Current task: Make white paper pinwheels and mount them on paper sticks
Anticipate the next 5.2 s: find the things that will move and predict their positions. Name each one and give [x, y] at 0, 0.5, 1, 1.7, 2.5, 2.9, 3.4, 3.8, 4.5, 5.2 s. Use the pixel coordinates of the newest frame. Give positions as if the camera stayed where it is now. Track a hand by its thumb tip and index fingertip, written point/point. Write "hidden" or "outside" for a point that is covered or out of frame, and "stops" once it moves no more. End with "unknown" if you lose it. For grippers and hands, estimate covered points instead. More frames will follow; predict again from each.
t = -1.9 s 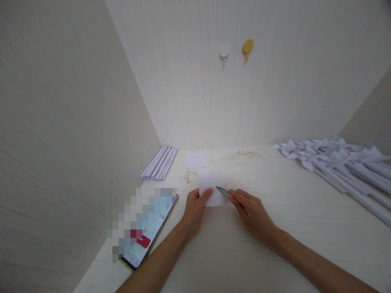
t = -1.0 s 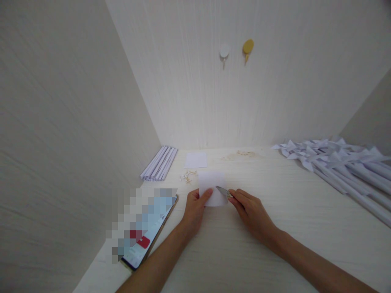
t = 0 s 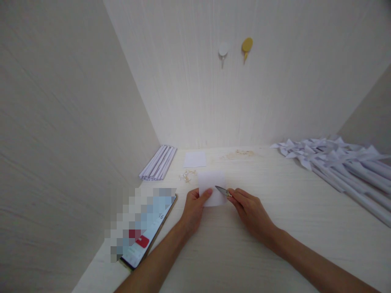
metal thread snips: [226, 193] [226, 193] [226, 193] [226, 193] [232, 189] [241, 181] [228, 163] [227, 154] [229, 156] [241, 195]
right hand: [230, 197]/[222, 194] [230, 195]/[222, 194] [229, 197]/[222, 193] [229, 197]/[222, 195] [232, 192]/[225, 191] [238, 185]/[233, 183] [230, 167]/[227, 159] [229, 156]/[226, 158] [230, 157]/[227, 159] [240, 198]/[236, 192]

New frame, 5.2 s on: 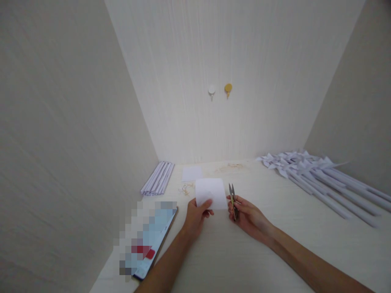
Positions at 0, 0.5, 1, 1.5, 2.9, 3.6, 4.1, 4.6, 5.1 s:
white paper square: [211, 193] [220, 195] [207, 190] stops
metal thread snips: [233, 201] [246, 200] [231, 206] [227, 209] [224, 214] stops
right hand: [233, 204]/[229, 198] [231, 202]/[237, 206] [228, 204]/[223, 205] [226, 207]/[223, 217] [222, 211]/[228, 227] [223, 212]/[229, 228] stops

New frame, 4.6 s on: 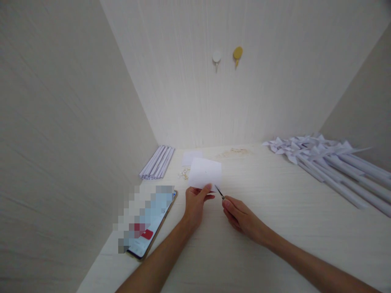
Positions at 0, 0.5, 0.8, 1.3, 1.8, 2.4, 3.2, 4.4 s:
white paper square: [205, 173] [205, 174] [206, 175] [208, 176] [207, 179] [207, 179] [208, 180] [212, 180]

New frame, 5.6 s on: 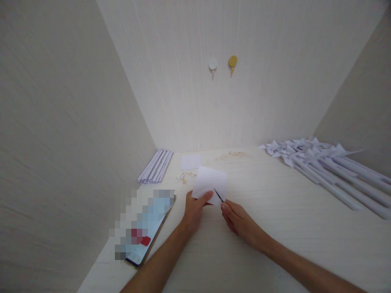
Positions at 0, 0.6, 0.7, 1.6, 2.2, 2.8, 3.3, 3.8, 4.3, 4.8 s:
white paper square: [210, 185] [209, 185] [209, 185] [211, 187] [203, 181] [217, 187] [192, 174] [198, 175] [201, 176] [202, 176]
metal thread snips: [222, 201] [221, 202] [220, 202] [237, 195] [238, 194] [250, 190] [237, 196] [219, 207] stops
left hand: [213, 192]/[211, 191] [203, 186]/[204, 184] [203, 186]/[203, 183] [206, 188]/[205, 188] [199, 185]/[197, 182] [215, 192]/[212, 200] [200, 184]/[200, 189] [203, 185]/[208, 189] [207, 187]/[211, 192] [206, 188]/[211, 192]
right hand: [220, 202]/[224, 218] [219, 203]/[225, 220] [219, 203]/[225, 219] [224, 197]/[228, 202] [225, 199]/[228, 204] [234, 190]/[239, 194] [237, 191]/[228, 202] [219, 207]/[222, 225] [220, 207]/[224, 227] [219, 207]/[224, 228]

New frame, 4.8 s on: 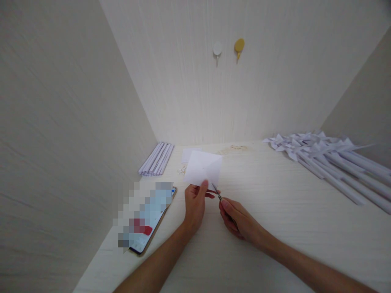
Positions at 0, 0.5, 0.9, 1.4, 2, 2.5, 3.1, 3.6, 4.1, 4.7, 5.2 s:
white paper square: [203, 168] [204, 168] [205, 168] [204, 170] [209, 173] [209, 172] [207, 176] [210, 177] [211, 177] stops

